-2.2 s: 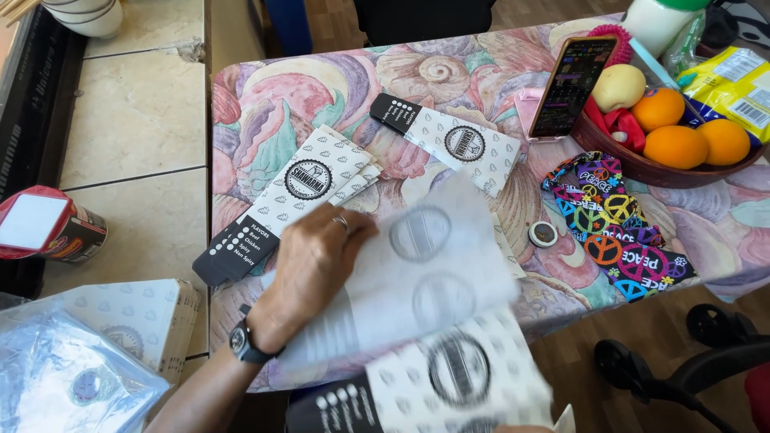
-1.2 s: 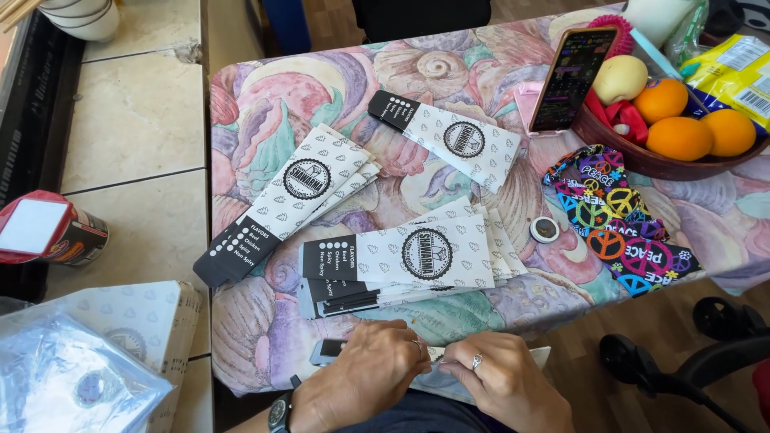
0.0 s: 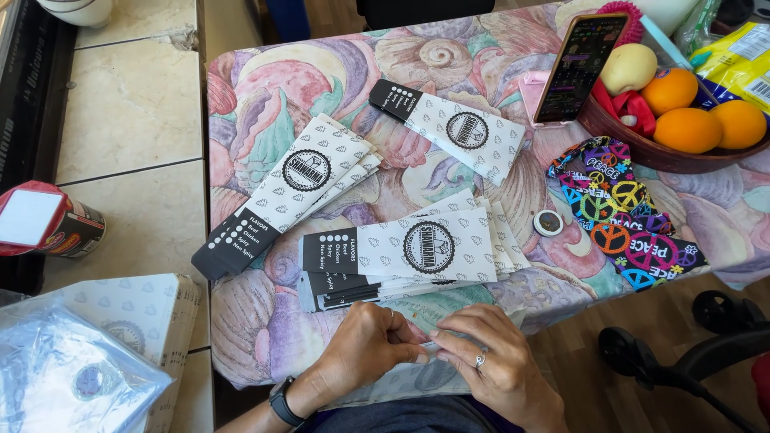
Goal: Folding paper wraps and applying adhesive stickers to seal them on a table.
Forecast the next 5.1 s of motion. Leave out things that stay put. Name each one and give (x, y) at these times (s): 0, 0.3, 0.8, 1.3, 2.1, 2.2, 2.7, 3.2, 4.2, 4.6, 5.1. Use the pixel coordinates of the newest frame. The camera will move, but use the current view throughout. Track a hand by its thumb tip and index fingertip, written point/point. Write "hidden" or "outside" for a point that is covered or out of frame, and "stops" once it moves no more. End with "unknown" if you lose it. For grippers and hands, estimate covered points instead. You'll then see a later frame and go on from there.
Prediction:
bunch of printed shawarma wrappers: (431, 361) (430, 361) (426, 365) (420, 368) (445, 410) (442, 403) (419, 382) (428, 362) (425, 360) (424, 361) (421, 369)
printed shawarma paper wrapper: hidden hidden hidden (418, 347) (414, 236) (415, 227) (399, 248) stops
left hand: (427, 356)/(411, 353) (429, 356)/(411, 353) (432, 360)/(411, 358) (415, 330)/(402, 346) (382, 235)/(376, 246) (375, 232)/(384, 239) (448, 369)/(428, 349) (422, 362)/(407, 376) (421, 356)/(415, 347) (422, 356)/(414, 347) (416, 327)/(410, 337)
right hand: (437, 348)/(435, 337) (440, 345)/(433, 337) (429, 351)/(438, 348) (441, 365)/(450, 373) outside outside/(449, 432) (451, 384)/(441, 384) (448, 359)/(436, 360) (437, 348)/(426, 343) (431, 349)/(431, 340) (438, 376)/(453, 383)

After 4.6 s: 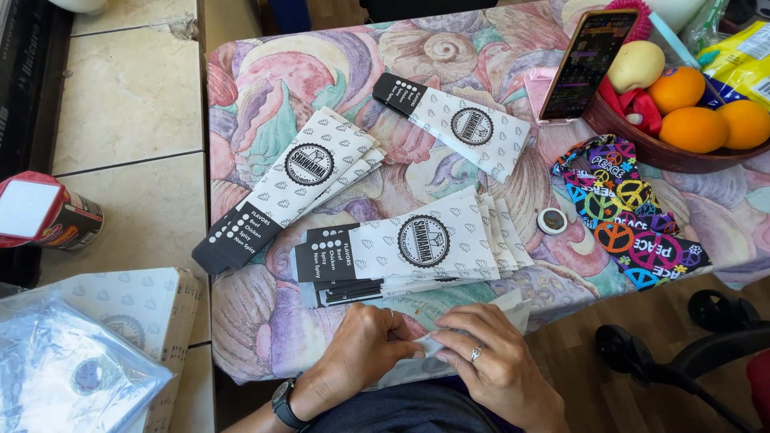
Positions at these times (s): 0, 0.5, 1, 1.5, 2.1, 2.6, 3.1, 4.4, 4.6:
bunch of printed shawarma wrappers: (426, 358) (423, 366) (424, 405) (440, 365) (433, 351) (434, 358) (427, 361) (428, 357) (431, 363)
printed shawarma paper wrapper: hidden (423, 330) (433, 205) (409, 233) stops
left hand: (423, 353)/(415, 344) (418, 325)/(412, 334) (393, 197)/(404, 206) (460, 361)/(435, 345) (422, 366)/(421, 375) (437, 359)/(414, 367) (429, 345)/(418, 344) (422, 351)/(401, 366) (420, 355)/(412, 350)
right hand: (434, 347)/(434, 338) (441, 374)/(456, 381) outside (457, 372)/(466, 382) (457, 354)/(452, 360) (442, 360)/(440, 344) (435, 356)/(434, 335) (437, 341)/(445, 352) (441, 342)/(439, 347)

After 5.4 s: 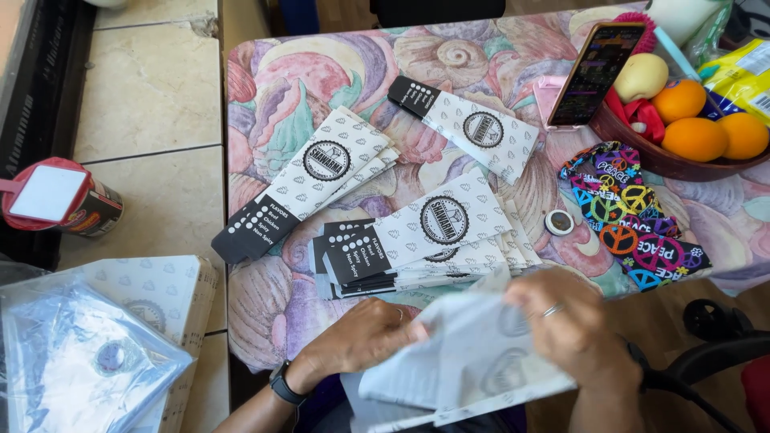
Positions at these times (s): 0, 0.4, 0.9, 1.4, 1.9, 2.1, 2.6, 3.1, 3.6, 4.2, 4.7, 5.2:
bunch of printed shawarma wrappers: (463, 391) (436, 351) (430, 369) (432, 364) (431, 361) (427, 360) (423, 352) (426, 352) (425, 361) (422, 363) (428, 367) (429, 368)
printed shawarma paper wrapper: (451, 343) (436, 215) (430, 220) (471, 224) (460, 232) (457, 235) (453, 236) (451, 238) (418, 241) stops
left hand: (423, 331)/(384, 338) (392, 339)/(410, 333) (410, 343)/(392, 347) (414, 340)/(390, 342) (414, 339)/(398, 338) (413, 333)/(410, 270) (402, 325)/(395, 240) (411, 328)/(400, 241) (417, 323)/(417, 326) (423, 334)/(409, 329) (434, 342)/(406, 341) (433, 335)/(424, 330)
right hand: (525, 293)/(513, 295) (506, 185)/(503, 196) (470, 230)/(460, 235) (504, 162)/(493, 163) (485, 180)/(477, 170) (480, 186)/(473, 177) (473, 190)/(471, 184) (488, 183)/(475, 191) (425, 275)/(421, 265) (432, 323)/(438, 309) (440, 328)/(447, 323) (443, 342)/(460, 340)

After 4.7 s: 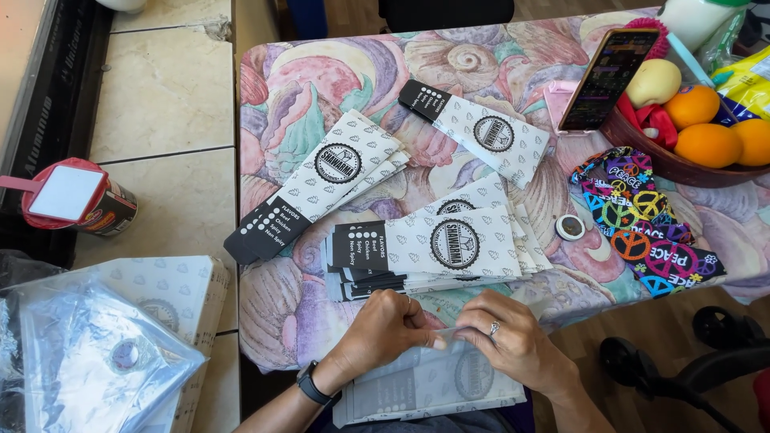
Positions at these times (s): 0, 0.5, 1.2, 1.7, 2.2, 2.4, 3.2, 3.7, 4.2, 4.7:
bunch of printed shawarma wrappers: (439, 370) (441, 371) (483, 379) (448, 356) (448, 351) (451, 353) (454, 372) (444, 384) (448, 371) (452, 360)
printed shawarma paper wrapper: hidden (450, 332) (435, 247) (431, 254) stops
printed shawarma paper wrapper: hidden hidden hidden hidden hidden hidden (448, 308) (430, 204) (428, 235) (428, 235)
left hand: (445, 345)/(417, 343) (444, 338)/(436, 332) (420, 263)/(402, 267) (444, 345)/(432, 344) (441, 343)/(440, 334) (444, 346)/(438, 335) (422, 293)/(421, 300) (393, 204)/(392, 207) (460, 345)/(447, 323) (445, 350)/(423, 353)
right hand: (452, 331)/(459, 327) (455, 345)/(473, 343) (496, 388)/(497, 383) (451, 342)/(466, 347) (459, 345)/(467, 333) (456, 345)/(466, 328) (477, 374)/(484, 382) (472, 428)/(500, 427) (458, 370)/(477, 370) (457, 355)/(464, 337)

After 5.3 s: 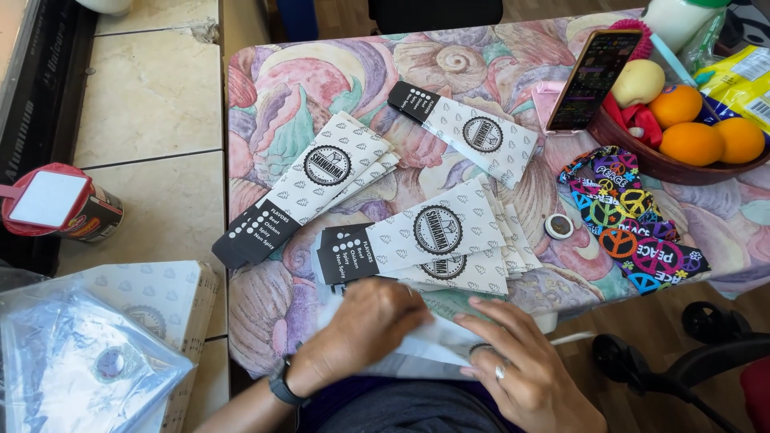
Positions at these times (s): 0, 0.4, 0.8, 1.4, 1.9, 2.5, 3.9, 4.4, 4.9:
bunch of printed shawarma wrappers: (457, 351) (485, 392) (480, 270) (421, 260) (424, 259) (434, 264) (448, 271) stops
printed shawarma paper wrapper: (427, 332) (420, 229) (421, 233) hidden hidden hidden hidden hidden hidden
left hand: (429, 312)/(417, 320) (384, 222)/(395, 226) (382, 240)/(381, 238) (402, 312)/(399, 215) (382, 286)/(410, 217) (393, 298)/(400, 229) unknown
right hand: (462, 362)/(474, 361) (503, 398)/(499, 392) (532, 267)/(506, 261) (447, 317)/(414, 219) (469, 301)/(414, 213) (476, 293)/(438, 226) (486, 259)/(516, 219) (623, 98)/(660, 69) (610, 64)/(640, 39)

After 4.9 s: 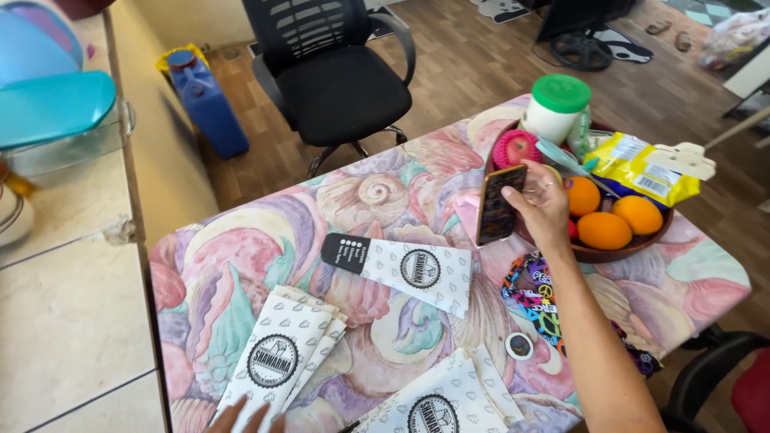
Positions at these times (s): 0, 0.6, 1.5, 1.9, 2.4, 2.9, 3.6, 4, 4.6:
small stack of printed shawarma wrappers: (262, 380) (262, 380) (269, 417) outside outside outside outside outside outside
printed shawarma paper wrapper: hidden hidden hidden hidden hidden outside outside (382, 423) outside
smartphone in orange case: (500, 206) (518, 214) (480, 227) stops
left hand: (269, 424)/(261, 404) (305, 396)/(273, 368) outside/(237, 424) outside outside outside (323, 406)/outside outside outside
right hand: (506, 189)/(523, 163) (537, 193)/(561, 165) outside/(392, 390) outside/(419, 364) (444, 407)/(444, 359) outside outside outside outside

